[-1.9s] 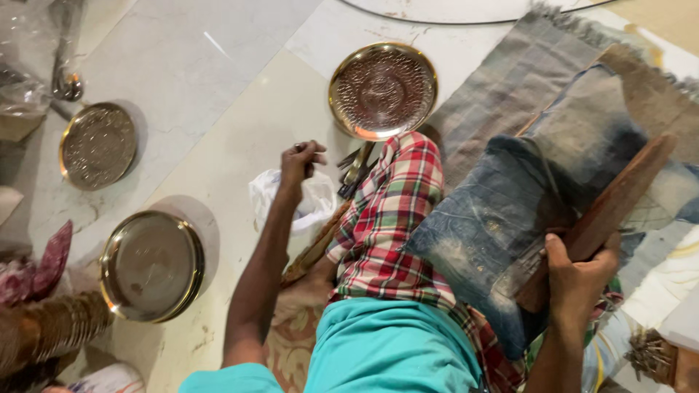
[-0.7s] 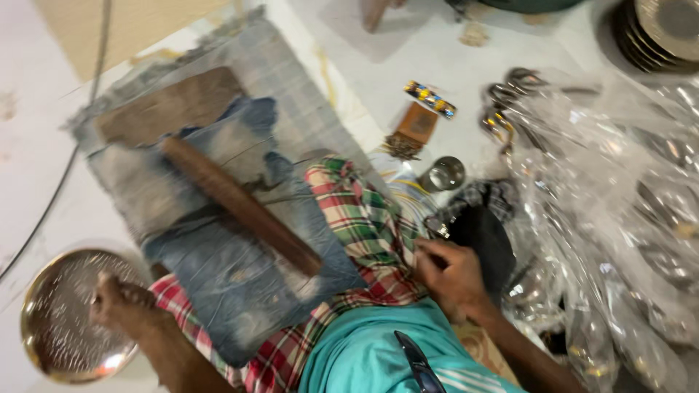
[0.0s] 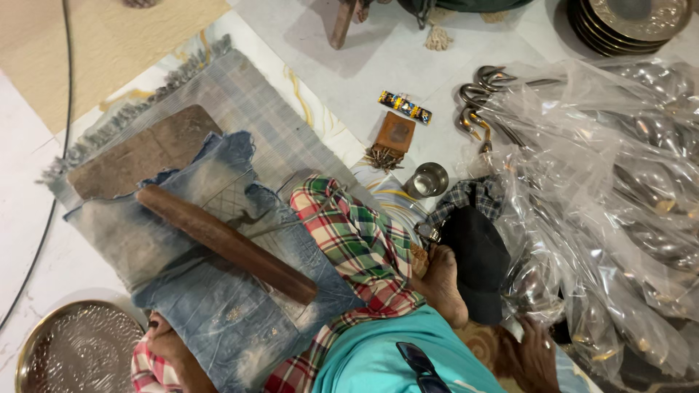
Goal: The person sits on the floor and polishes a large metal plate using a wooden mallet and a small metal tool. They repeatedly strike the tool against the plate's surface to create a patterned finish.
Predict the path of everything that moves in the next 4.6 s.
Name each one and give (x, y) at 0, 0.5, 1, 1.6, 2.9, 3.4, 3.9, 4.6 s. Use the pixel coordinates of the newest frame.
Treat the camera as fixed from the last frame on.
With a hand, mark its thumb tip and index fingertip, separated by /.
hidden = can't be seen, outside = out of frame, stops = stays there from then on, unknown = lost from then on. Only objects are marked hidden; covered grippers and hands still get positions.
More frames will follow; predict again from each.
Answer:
wooden mallet stick: (227, 243) (227, 243) (227, 243) (227, 243) (227, 243) (227, 243) (227, 243) (356, 218)
large gold-rimmed steel plate: hidden hidden hidden hidden outside outside outside (162, 322)
left hand: (146, 299)/(152, 309) (160, 285)/(164, 294) (145, 295)/(147, 304) (136, 372)/(148, 383) outside outside unknown
right hand: (498, 323)/(507, 298) (395, 262)/(405, 242) (401, 261)/(424, 246) (391, 256)/(416, 254) (275, 211)/(276, 196) (267, 209)/(269, 200) (279, 185)/(266, 171) (369, 246)/(364, 223)

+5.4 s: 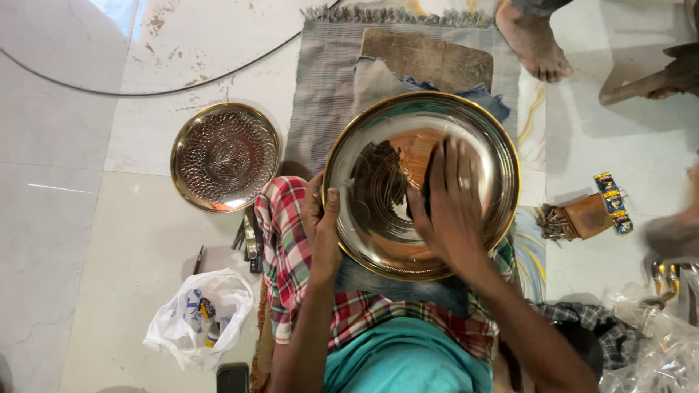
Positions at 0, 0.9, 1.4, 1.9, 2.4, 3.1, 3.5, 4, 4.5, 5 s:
flat brass marking tool: (250, 237) (250, 237) (250, 237) (250, 237) (245, 223) (454, 239) (532, 151) (515, 125) (511, 112) (448, 111)
small pointed metal punch: hidden hidden hidden hidden hidden (407, 256) (329, 236) (334, 231) stops
left hand: (333, 190)/(332, 172) (290, 202)/(281, 222) (279, 215)/(276, 234) (316, 299)/(292, 291) (249, 217)/(234, 221) (411, 252)/(416, 239) (346, 221)/(321, 199) (344, 225)/(327, 198) stops
right hand: (412, 190)/(444, 146) (558, 274)/(552, 286) (529, 305)/(546, 296) (514, 273)/(523, 255) (498, 265)/(501, 255) (461, 235)/(463, 225) (531, 141)/(575, 149) (508, 119)/(544, 120) (493, 107)/(524, 106) (451, 101)/(477, 99)

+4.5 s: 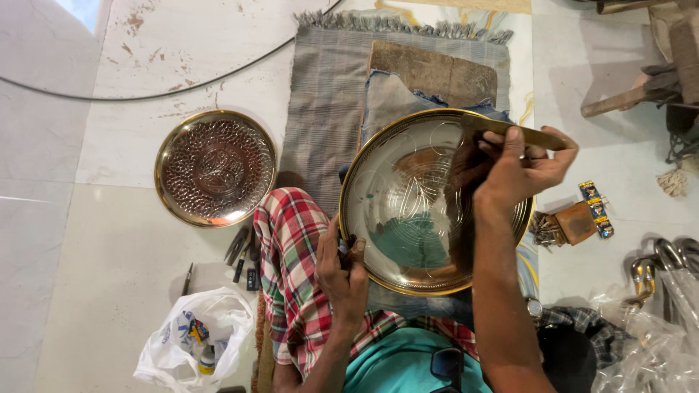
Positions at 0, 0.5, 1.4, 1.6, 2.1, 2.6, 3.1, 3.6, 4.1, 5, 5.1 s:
flat brass marking tool: (516, 132) (456, 130) (433, 123) (419, 126) (370, 180) (360, 218) (357, 231) (373, 246) (390, 261) (545, 263) (540, 269)
left hand: (358, 241)/(338, 214) (359, 241)/(338, 213) (360, 236)/(338, 211) (353, 247)/(337, 212) (316, 269)/(334, 212) (307, 266)/(332, 213) (312, 270)/(331, 213) (315, 269)/(330, 213) (318, 268)/(328, 211) (327, 265)/(331, 214) (330, 266)/(331, 215)
right hand: (501, 128)/(530, 128) (462, 122)/(487, 120) (415, 128)/(434, 119) (392, 141)/(406, 127) (369, 182)/(363, 169) (368, 217)/(353, 205) (364, 242)/(355, 231) (388, 262)/(358, 233) (397, 263)/(377, 242) (515, 263)/(563, 251) (509, 267)/(560, 253)

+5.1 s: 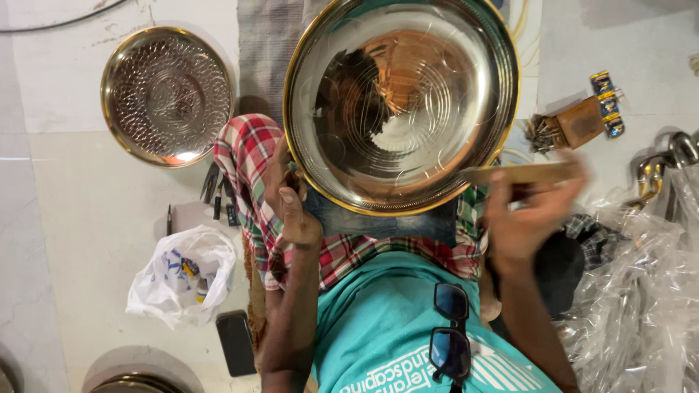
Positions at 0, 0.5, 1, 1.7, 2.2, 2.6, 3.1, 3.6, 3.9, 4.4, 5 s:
large gold-rimmed steel plate: (402, 100) (399, 97) (398, 98) (395, 102) (396, 103) (395, 107) (396, 110) stops
flat brass marking tool: (520, 174) (464, 187) (557, 128) (438, 226) (451, 208) (474, 152) (480, 132) (478, 133) (479, 111) (474, 111) (459, 144)
left hand: (276, 190)/(281, 134) (282, 187)/(280, 139) (283, 184)/(281, 137) (316, 164)/(290, 138) (316, 162)/(289, 137) (317, 162)/(290, 137) (317, 163)/(292, 137) stops
right hand: (486, 175)/(544, 154) (471, 184)/(519, 140) (511, 144)/(554, 117) (455, 210)/(444, 192) (468, 192)/(455, 172) (475, 179)/(462, 159) (474, 158)/(466, 139) (480, 145)/(471, 125) (482, 135)/(470, 116) (469, 130)/(459, 114) (463, 128)/(457, 114)

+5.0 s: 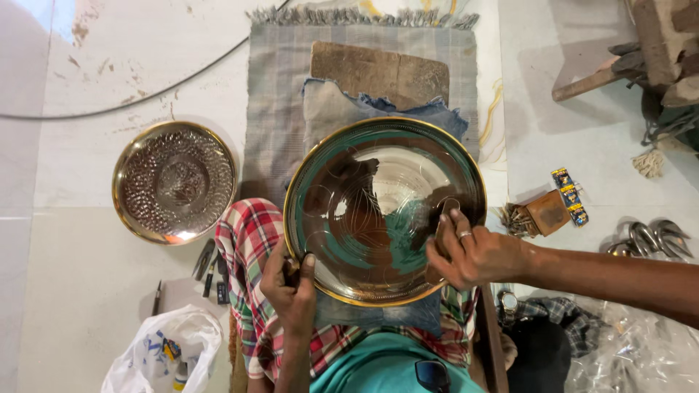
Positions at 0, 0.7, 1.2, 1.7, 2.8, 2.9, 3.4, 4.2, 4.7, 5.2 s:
large gold-rimmed steel plate: (386, 211) (386, 210) (386, 210) (385, 210) (384, 210) (386, 210) (387, 211) (390, 206) stops
flat brass marking tool: (441, 240) (435, 228) (431, 227) (430, 222) (427, 186) (419, 204) (403, 210) (341, 192) (316, 226) (309, 193)
left hand: (311, 256)/(290, 233) (312, 255)/(292, 231) (312, 256)/(292, 232) (312, 255)/(292, 232) (312, 255)/(290, 230) (312, 254)/(290, 230) (313, 255)/(292, 230) (313, 252)/(291, 228) (291, 264)/(288, 230) (281, 274)/(289, 231)
right hand: (444, 226)/(438, 214) (441, 221)/(436, 208) (433, 219)/(432, 201) (433, 210)/(431, 196) (426, 190)/(425, 179) (424, 191)/(423, 180) (408, 182)/(405, 175) (338, 178)/(326, 165) (324, 245)/(309, 213) (307, 204)/(310, 180)

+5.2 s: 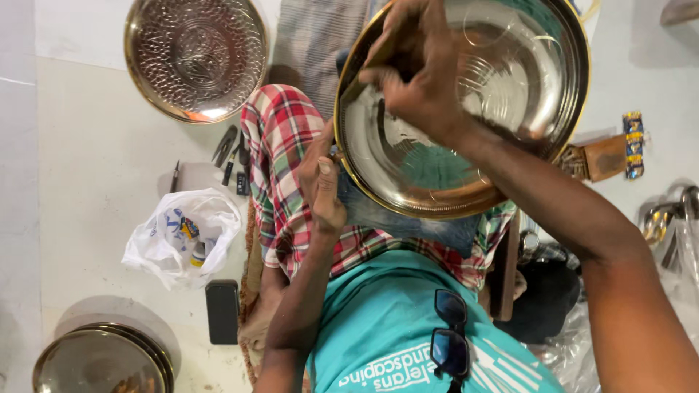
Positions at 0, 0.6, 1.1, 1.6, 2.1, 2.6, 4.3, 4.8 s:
flat brass marking tool: (369, 68) (362, 123) (387, 120) (361, 89) (353, 82) (573, 187) hidden hidden
small pointed metal punch: hidden hidden (337, 156) (326, 148) (314, 139) (302, 130) hidden outside
left hand: (322, 161)/(331, 119) (321, 164)/(335, 113) (363, 143)/(340, 110) (334, 146)/(332, 107) (323, 156)/(334, 106) (324, 115)/(324, 91) unknown
right hand: (362, 85)/(377, 47) (364, 101)/(379, 104) (395, 128)/(401, 110) (404, 34)/(406, 8) (365, 122)/(348, 113) (577, 170)/(612, 150) (511, 57)/(501, 34) (504, 88)/(493, 79)

